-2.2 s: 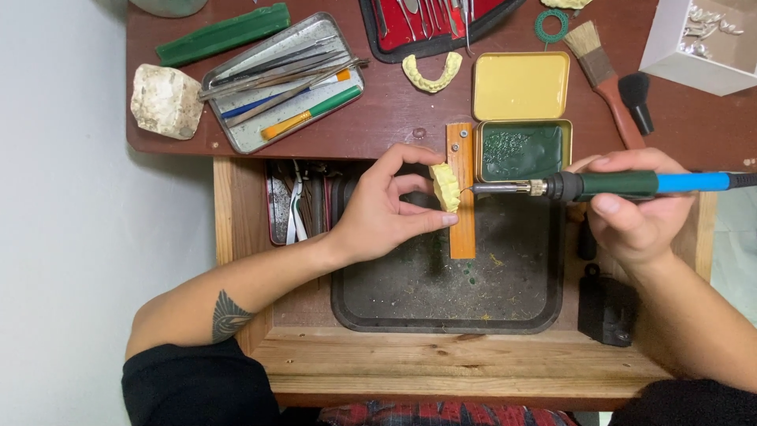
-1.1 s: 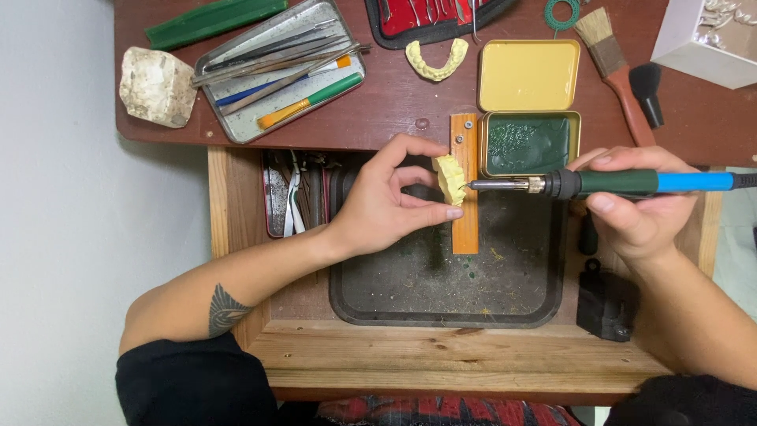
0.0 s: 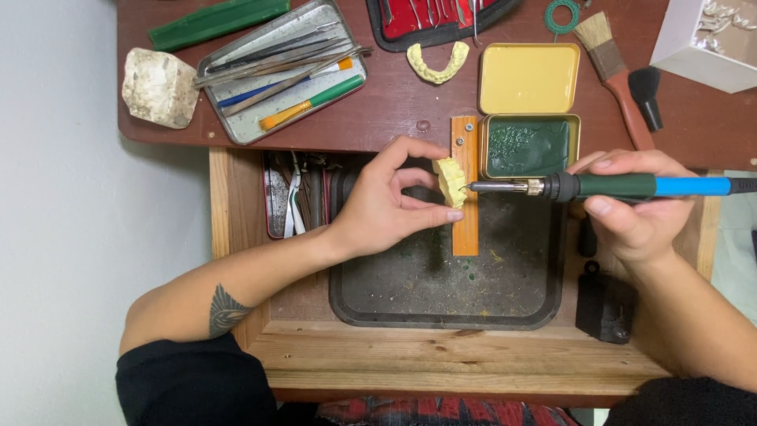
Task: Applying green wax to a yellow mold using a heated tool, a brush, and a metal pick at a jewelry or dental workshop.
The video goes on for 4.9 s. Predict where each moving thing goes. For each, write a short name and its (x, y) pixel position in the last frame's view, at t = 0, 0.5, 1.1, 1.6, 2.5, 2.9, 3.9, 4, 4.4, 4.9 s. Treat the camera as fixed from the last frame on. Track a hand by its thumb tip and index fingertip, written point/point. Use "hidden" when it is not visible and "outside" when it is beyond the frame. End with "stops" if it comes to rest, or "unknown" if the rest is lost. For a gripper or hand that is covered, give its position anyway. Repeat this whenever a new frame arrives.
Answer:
yellow dental mold: (451, 182) (451, 183) (450, 183) (450, 183) (450, 183) (433, 192) (446, 179) (448, 178) (452, 181) (454, 187)
blue and green soldering iron: (614, 186) (614, 185) (614, 184) (614, 186) (626, 182) (656, 147) (636, 134) stops
left hand: (456, 217)/(446, 158) (457, 217)/(446, 158) (457, 217)/(446, 159) (457, 218)/(447, 159) (456, 217)/(446, 158) (456, 211)/(432, 175) (446, 197)/(437, 166) (444, 196)/(437, 165) (444, 197)/(440, 172) (444, 200)/(446, 176)
right hand: (590, 200)/(602, 172) (589, 199)/(601, 170) (590, 198)/(601, 169) (590, 199)/(602, 170) (604, 193)/(615, 166) (638, 154)/(645, 132) (611, 127)/(624, 120) (611, 126)/(626, 119) (614, 124)/(628, 120) (617, 122)/(628, 120)

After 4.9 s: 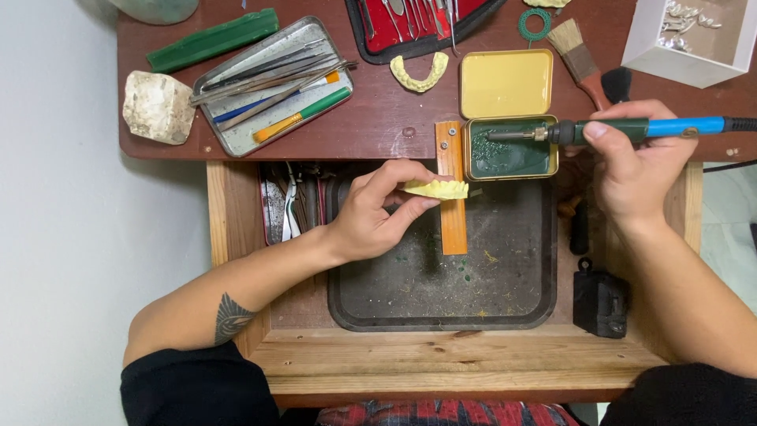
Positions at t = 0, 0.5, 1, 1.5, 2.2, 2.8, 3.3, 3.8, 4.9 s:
blue and green soldering iron: (615, 131) (616, 131) (616, 132) (619, 133) (615, 163) (605, 169) stops
right hand: (593, 122)/(603, 119) (590, 121)/(603, 120) (592, 122)/(604, 119) (594, 123)/(605, 122) (599, 175)/(600, 149) (586, 182)/(590, 155) stops

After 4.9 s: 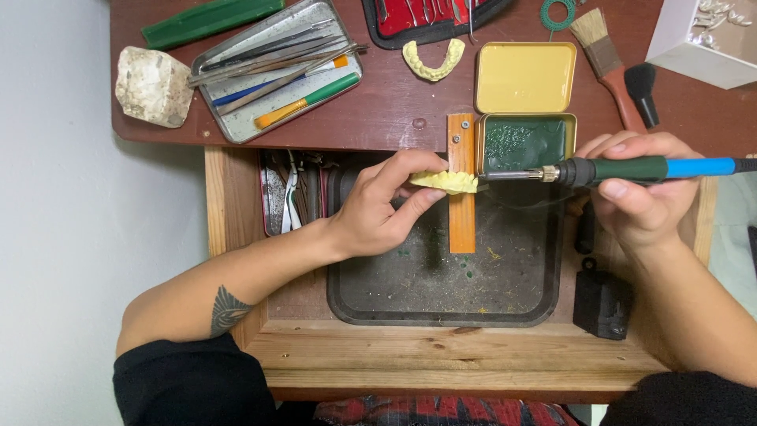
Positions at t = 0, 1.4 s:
blue and green soldering iron: (627, 169) (635, 136)
right hand: (605, 181)/(614, 154) (612, 127)/(627, 121)

